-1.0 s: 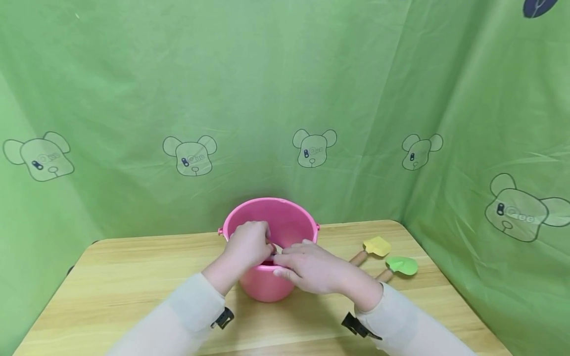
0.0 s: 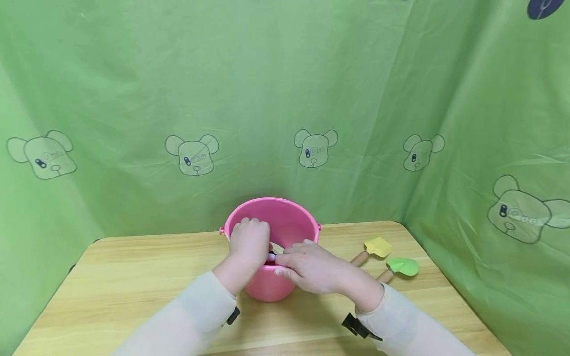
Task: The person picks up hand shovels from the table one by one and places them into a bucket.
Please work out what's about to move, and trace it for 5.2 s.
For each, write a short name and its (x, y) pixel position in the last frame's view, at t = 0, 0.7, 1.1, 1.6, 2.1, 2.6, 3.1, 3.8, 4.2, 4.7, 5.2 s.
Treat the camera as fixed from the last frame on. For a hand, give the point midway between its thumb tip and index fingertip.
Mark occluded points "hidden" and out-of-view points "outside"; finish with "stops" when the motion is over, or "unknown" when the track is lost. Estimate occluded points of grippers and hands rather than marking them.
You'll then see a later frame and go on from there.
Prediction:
left hand: (280, 241) (279, 239) (279, 236) (281, 223) (279, 235) (282, 257) (286, 262) stops
right hand: (291, 270) (291, 271) (293, 272) (293, 271) (290, 270) (290, 270) (293, 271) (291, 270) (299, 264) (316, 250) (336, 239)

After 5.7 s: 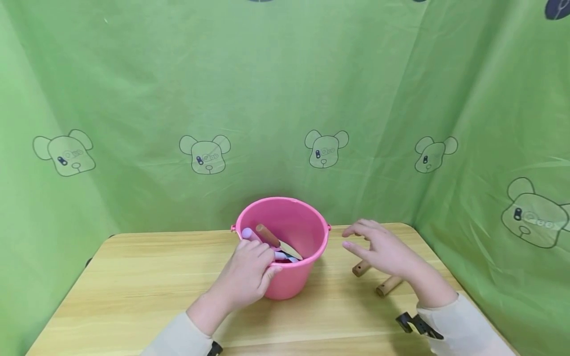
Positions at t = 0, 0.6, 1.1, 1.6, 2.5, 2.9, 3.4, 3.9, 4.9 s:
wide yellow shovel with wooden handle: (362, 267) (362, 267) (362, 267) (362, 267) (375, 255) (375, 254) (374, 253) (362, 259) (355, 251)
right hand: (356, 238) (362, 242) (364, 247) (364, 259) (372, 271) (376, 267) (376, 264) (369, 259) (364, 251)

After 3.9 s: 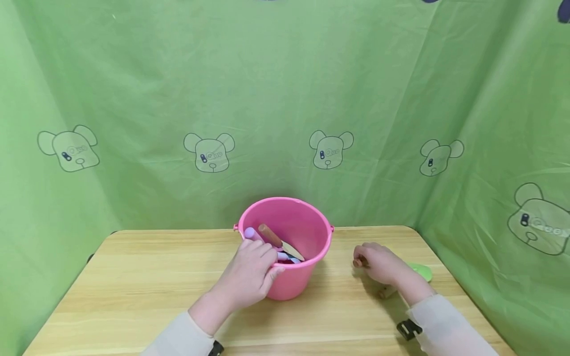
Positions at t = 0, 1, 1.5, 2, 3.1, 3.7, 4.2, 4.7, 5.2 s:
wide yellow shovel with wooden handle: (367, 262) (360, 253) (359, 255) (356, 264) (346, 268) (346, 267) (349, 264) (357, 252) (370, 235)
right hand: (372, 262) (367, 253) (363, 253) (360, 253) (355, 255) (357, 252) (362, 246) (370, 231) (382, 212)

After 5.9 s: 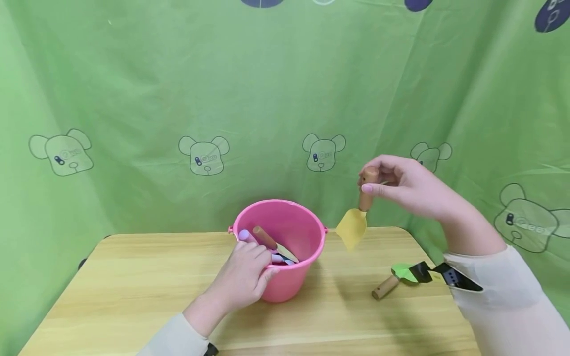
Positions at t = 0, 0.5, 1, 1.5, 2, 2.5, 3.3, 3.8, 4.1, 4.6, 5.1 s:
wide yellow shovel with wooden handle: (362, 210) (347, 201) (330, 201) (313, 213) (304, 230) (298, 238) (292, 245) (287, 247) (285, 250) (282, 255) (282, 261)
right hand: (374, 184) (361, 173) (344, 173) (324, 188) (311, 209) (303, 222) (294, 233) (288, 239) (283, 241) (277, 247) (272, 250)

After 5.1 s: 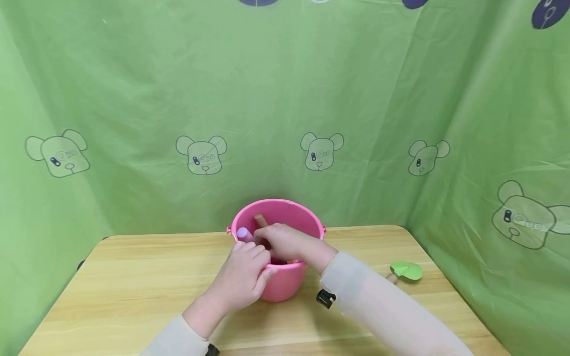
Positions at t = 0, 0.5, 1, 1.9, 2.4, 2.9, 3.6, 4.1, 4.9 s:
right hand: (270, 249) (271, 249) (272, 246) (290, 237) (305, 235) (321, 234) (349, 232) (361, 239) (371, 256)

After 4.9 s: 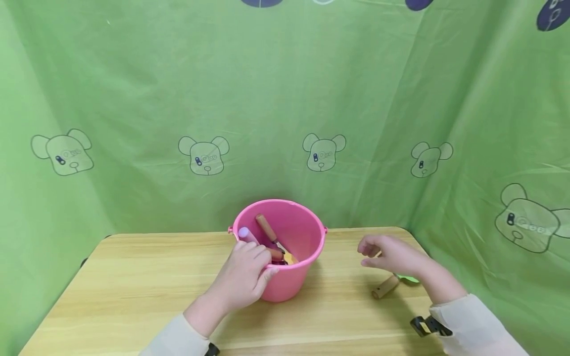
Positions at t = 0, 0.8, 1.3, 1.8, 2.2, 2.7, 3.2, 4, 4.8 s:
green shovel with wooden handle: (398, 279) (398, 279) (398, 279) (394, 279) (395, 280) (395, 279) (392, 278) (371, 277) (362, 273)
right hand: (372, 258) (380, 274) (384, 286) (387, 292) (393, 293) (396, 292) (392, 289) (383, 282) (374, 274)

